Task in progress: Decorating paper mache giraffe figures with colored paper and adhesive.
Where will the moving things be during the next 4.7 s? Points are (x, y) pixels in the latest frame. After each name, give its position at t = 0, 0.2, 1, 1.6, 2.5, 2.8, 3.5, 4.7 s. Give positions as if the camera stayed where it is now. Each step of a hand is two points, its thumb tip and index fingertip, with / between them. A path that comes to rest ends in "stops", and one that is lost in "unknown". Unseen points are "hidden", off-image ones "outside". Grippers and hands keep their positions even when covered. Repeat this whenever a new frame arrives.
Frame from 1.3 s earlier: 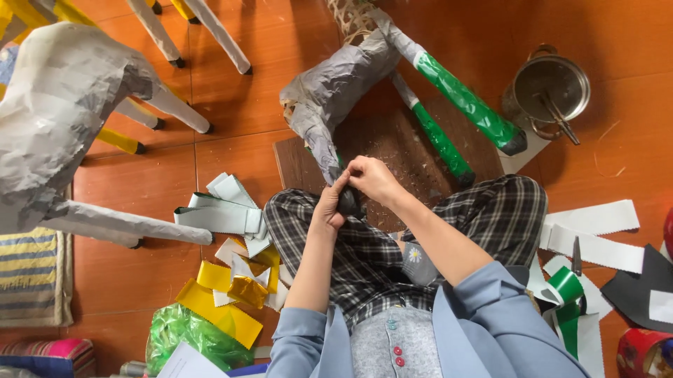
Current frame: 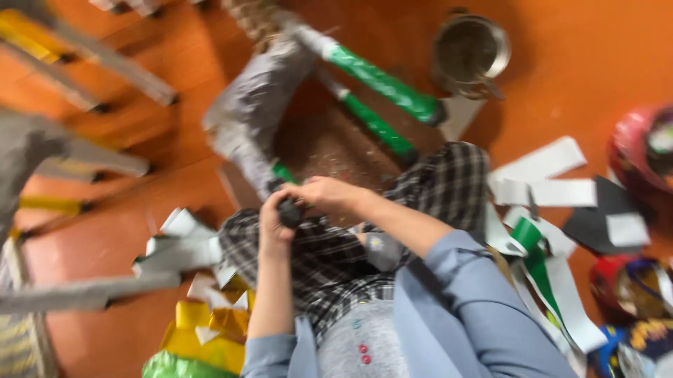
paper mache giraffe with green legs: (261, 89) (278, 90) (277, 88) (258, 92) (242, 112) (235, 106) stops
long green paper strip with white backing: (547, 278) (547, 278) (557, 277) (529, 192) (461, 118) (438, 105) (323, 189) (323, 172)
left hand: (284, 191)/(286, 191) (279, 193)/(283, 192) (269, 193)/(275, 185) (271, 192)/(275, 193) (264, 199)/(279, 205) (261, 189)/(278, 197) (264, 194)/(284, 189) (274, 215)/(264, 208)
right hand: (303, 216)/(282, 188) (301, 221)/(286, 191) (476, 204)/(485, 194) (512, 141)/(511, 144) (418, 76)/(418, 79) (431, 62)/(418, 45) (277, 218)/(256, 209) (300, 188)/(297, 184)

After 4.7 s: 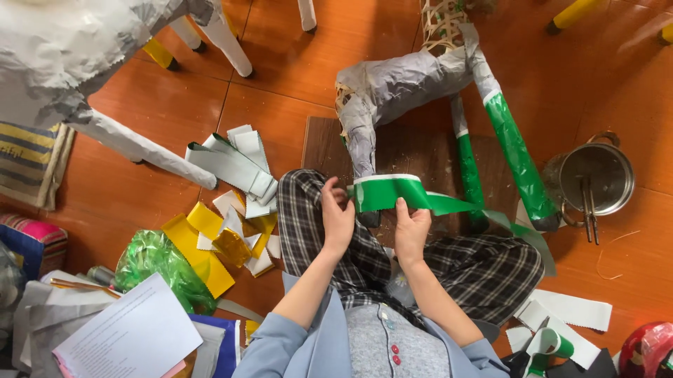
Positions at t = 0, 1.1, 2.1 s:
paper mache giraffe with green legs: (400, 84) (419, 87) (425, 83)
long green paper strip with white backing: (436, 203) (453, 197) (407, 180)
left hand: (351, 197)/(345, 185) (386, 208)/(377, 184) (356, 214)/(357, 212)
right hand: (399, 197)/(398, 190) (368, 181)/(372, 186) (363, 179)/(361, 178)

